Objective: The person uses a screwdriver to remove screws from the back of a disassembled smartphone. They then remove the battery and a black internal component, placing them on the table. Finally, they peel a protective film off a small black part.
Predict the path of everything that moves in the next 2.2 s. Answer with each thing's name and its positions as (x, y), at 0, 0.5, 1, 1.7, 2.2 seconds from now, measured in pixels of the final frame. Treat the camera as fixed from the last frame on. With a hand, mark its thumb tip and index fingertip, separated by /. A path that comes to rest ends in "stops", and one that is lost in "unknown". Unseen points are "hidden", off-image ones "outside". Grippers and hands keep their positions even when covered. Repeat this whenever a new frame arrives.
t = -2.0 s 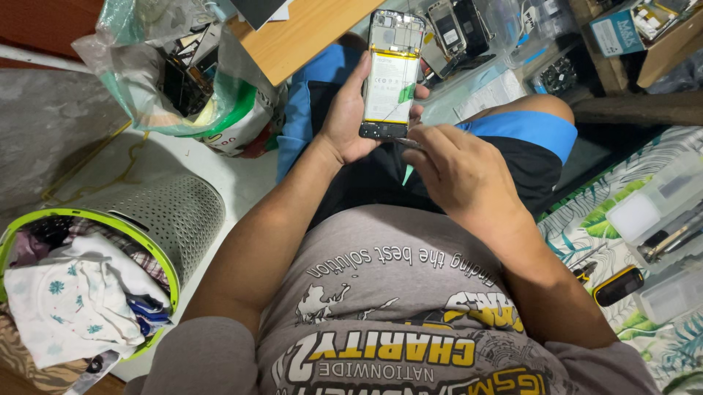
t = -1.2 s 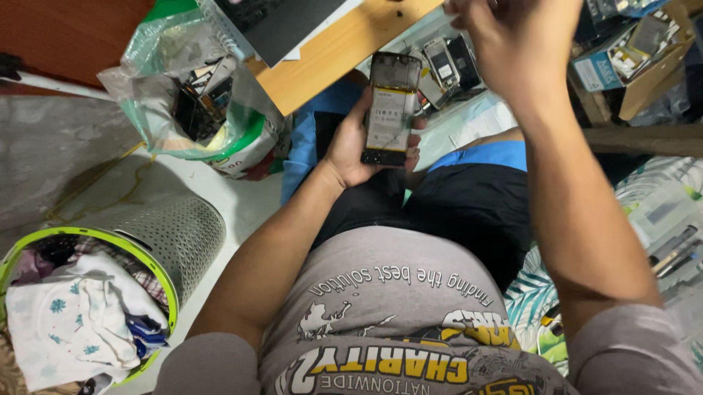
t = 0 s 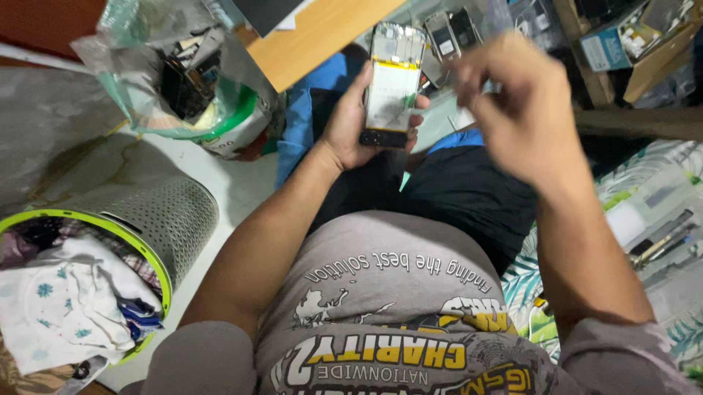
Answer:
small precision screwdriver: (483, 83) (439, 163) (439, 160) (427, 157) (423, 155)
right hand: (474, 85)/(471, 83) (439, 169)/(445, 164) (439, 167)/(443, 163) (431, 166)/(427, 152) (430, 167)/(424, 150)

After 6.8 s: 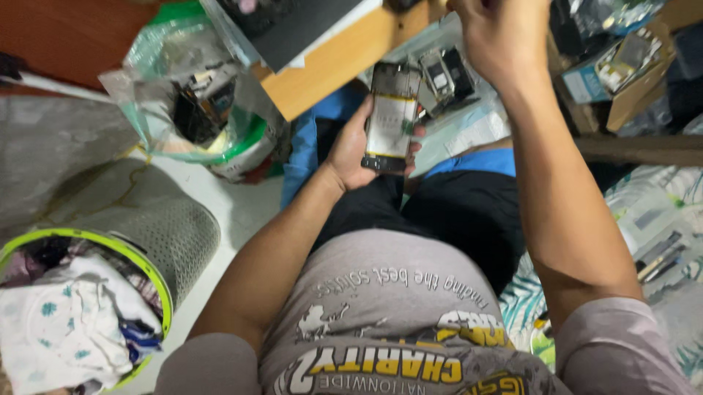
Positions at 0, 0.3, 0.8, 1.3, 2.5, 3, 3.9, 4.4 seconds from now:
small precision screwdriver: hidden (454, 140) (403, 178) (391, 179) (396, 176) (397, 177) (452, 146) (404, 178)
right hand: (466, 0)/(467, 3) (436, 143)/(443, 135) (402, 184)/(407, 181) (401, 194)/(382, 181) (392, 190)/(389, 167) (395, 191)/(393, 171) (438, 147)/(440, 142) (404, 188)/(404, 178)

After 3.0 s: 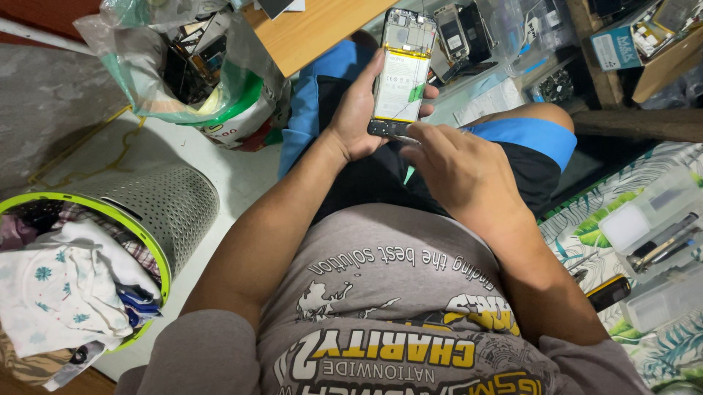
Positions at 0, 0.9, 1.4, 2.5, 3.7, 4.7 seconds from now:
small precision screwdriver: (413, 143) (479, 107) (421, 144) (399, 134) (403, 136) (417, 137)
right hand: (410, 158)/(410, 136) (462, 110)/(466, 102) (420, 156)/(422, 144) (394, 137)/(396, 129) (415, 143)/(402, 126) (417, 146)/(415, 133)

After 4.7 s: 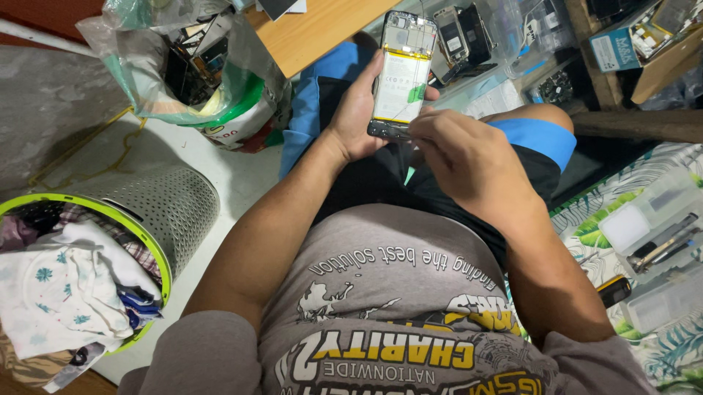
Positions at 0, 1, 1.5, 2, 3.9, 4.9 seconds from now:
small precision screwdriver: (417, 137) (409, 129) (396, 124) (414, 133) hidden (414, 145)
right hand: (418, 146)/(416, 133) (396, 132)/(401, 119) (387, 128)/(394, 119) (400, 134)/(406, 123) unknown

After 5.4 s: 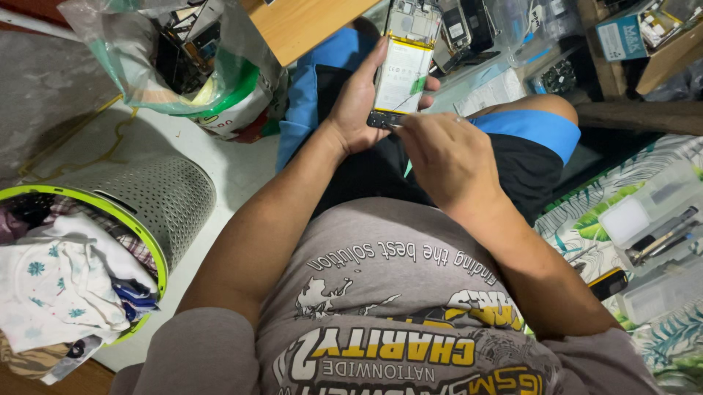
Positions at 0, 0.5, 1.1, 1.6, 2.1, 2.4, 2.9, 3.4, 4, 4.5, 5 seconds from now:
right hand: (401, 135)/(406, 127) (406, 146)/(395, 128) (402, 148)/(398, 127) (406, 144)/(402, 123) (410, 144)/(413, 128) (411, 143)/(417, 132) (401, 146)/(404, 133) (397, 135)/(389, 126) (402, 135)/(396, 121) stops

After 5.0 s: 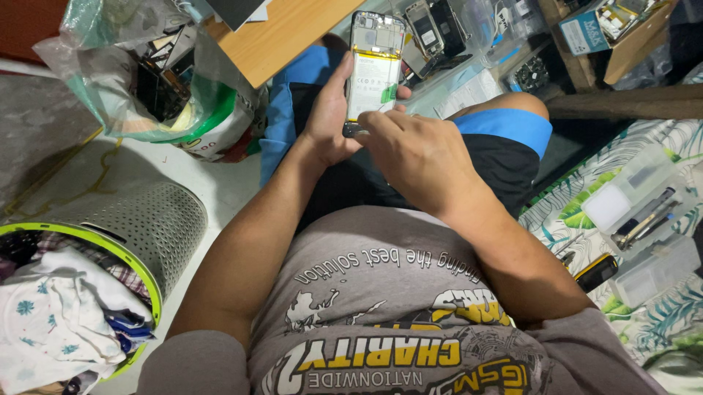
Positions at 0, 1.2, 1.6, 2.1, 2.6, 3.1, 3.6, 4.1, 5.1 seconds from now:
small precision screwdriver: (365, 134) (388, 142) (386, 145) hidden hidden hidden hidden hidden hidden
right hand: (370, 143)/(369, 133) (381, 148)/(381, 135) (375, 148)/(373, 138) (364, 147)/(365, 137) (364, 141)/(363, 127) (366, 143)/(360, 134) (362, 148)/(348, 132) (364, 145)/(351, 129) (386, 140)/(371, 128)

